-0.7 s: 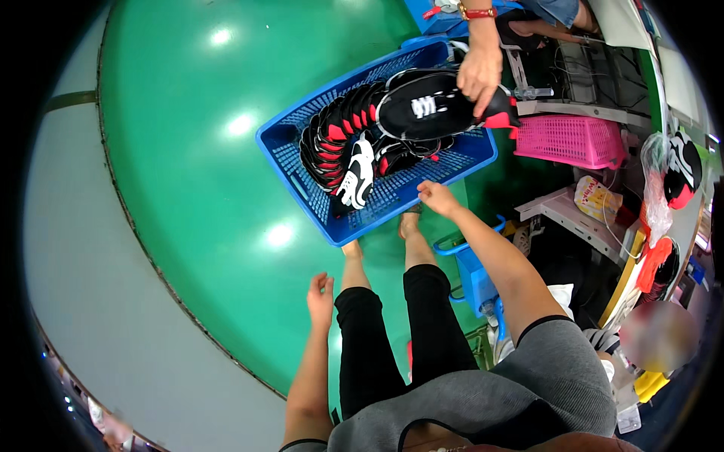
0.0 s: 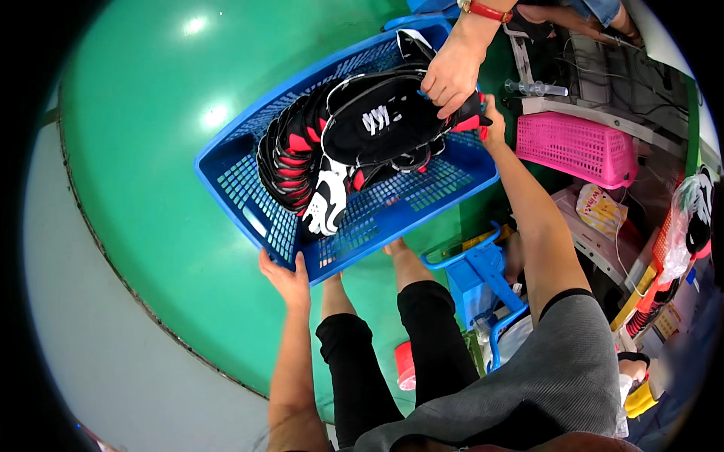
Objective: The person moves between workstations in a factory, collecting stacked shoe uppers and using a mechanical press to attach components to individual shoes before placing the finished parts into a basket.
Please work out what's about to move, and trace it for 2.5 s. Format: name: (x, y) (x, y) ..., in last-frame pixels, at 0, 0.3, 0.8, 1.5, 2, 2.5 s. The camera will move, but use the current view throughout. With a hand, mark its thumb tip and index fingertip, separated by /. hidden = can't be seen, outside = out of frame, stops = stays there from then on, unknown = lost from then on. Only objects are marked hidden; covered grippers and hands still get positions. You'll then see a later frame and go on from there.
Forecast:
blue plastic basket of shoe uppers: (351, 158) (354, 157) (352, 153) (309, 165) (289, 180) (295, 179)
left hand: (298, 255)/(262, 251) (293, 276)/(263, 265) (289, 262)/(260, 258) (269, 257)/(258, 259) (302, 163)/(304, 163) (265, 154)/(279, 153)
right hand: (474, 111)/(482, 97) (472, 117)/(468, 115) (462, 119)/(459, 107) (378, 127)/(385, 118) (321, 161)/(318, 142) (656, 251)/(658, 247)

